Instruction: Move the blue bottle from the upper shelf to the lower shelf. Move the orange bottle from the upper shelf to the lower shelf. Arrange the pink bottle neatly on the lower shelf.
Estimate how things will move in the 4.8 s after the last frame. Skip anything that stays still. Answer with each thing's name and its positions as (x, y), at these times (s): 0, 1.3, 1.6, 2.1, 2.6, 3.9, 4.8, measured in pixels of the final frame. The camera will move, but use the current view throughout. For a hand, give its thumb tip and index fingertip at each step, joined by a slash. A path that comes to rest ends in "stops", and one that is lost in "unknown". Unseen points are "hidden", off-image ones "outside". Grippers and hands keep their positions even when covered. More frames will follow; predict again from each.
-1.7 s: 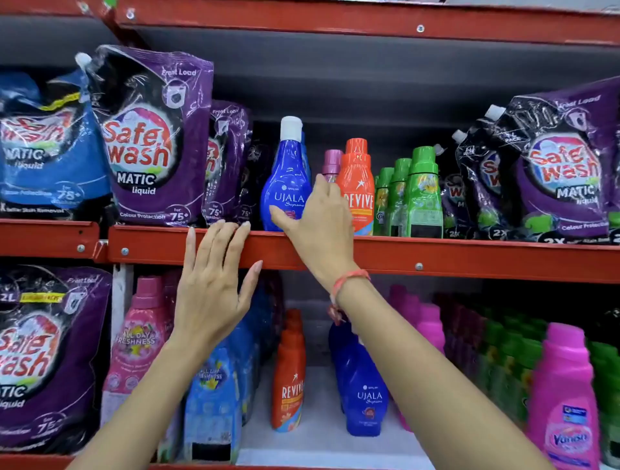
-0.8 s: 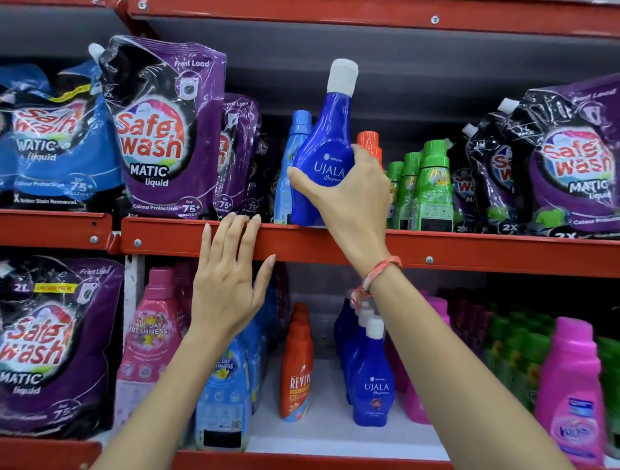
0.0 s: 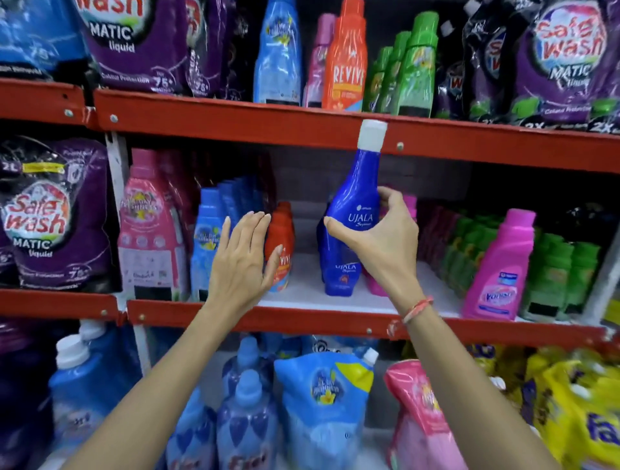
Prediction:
dark blue Ujala bottle with white cap: (356, 202) (356, 271) stops
orange Revive bottle: (346, 58) (346, 58) (346, 58) (351, 55) (365, 57) (289, 269) (287, 270)
left hand: (276, 246)/(263, 217) (276, 309)/(259, 296) (274, 305)/(255, 304) (274, 301)/(253, 298) (273, 305)/(253, 301) (283, 317)/(252, 303) (288, 311)/(254, 305)
right hand: (327, 218)/(368, 190) (356, 194)/(367, 179) (337, 90)/(373, 68) (329, 76)/(356, 89) (333, 74)/(366, 72) (272, 286)/(297, 266) (457, 289)/(512, 286)

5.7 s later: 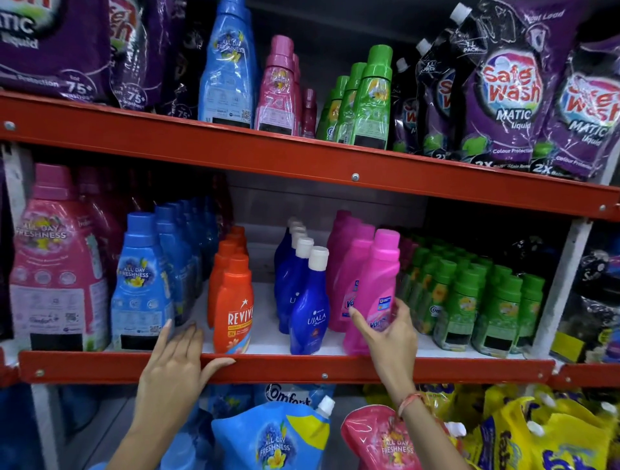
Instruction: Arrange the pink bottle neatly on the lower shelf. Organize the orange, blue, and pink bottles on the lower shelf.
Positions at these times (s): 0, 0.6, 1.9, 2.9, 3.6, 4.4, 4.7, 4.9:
orange Revive bottle: (233, 306) (233, 306) (220, 305) stops
left hand: (229, 356)/(188, 343) (231, 359)/(197, 347) (188, 299)/(225, 331) (290, 304)/(299, 314) (282, 294)/(294, 323) (348, 302)/(365, 336) (348, 293)/(343, 325) (344, 289)/(334, 327)
right hand: (352, 308)/(387, 299) (349, 314)/(379, 297) (239, 302)/(232, 313) (327, 301)/(323, 300) (326, 310)/(317, 324) (389, 294)/(364, 311) (398, 298)/(365, 327) (406, 304)/(375, 316)

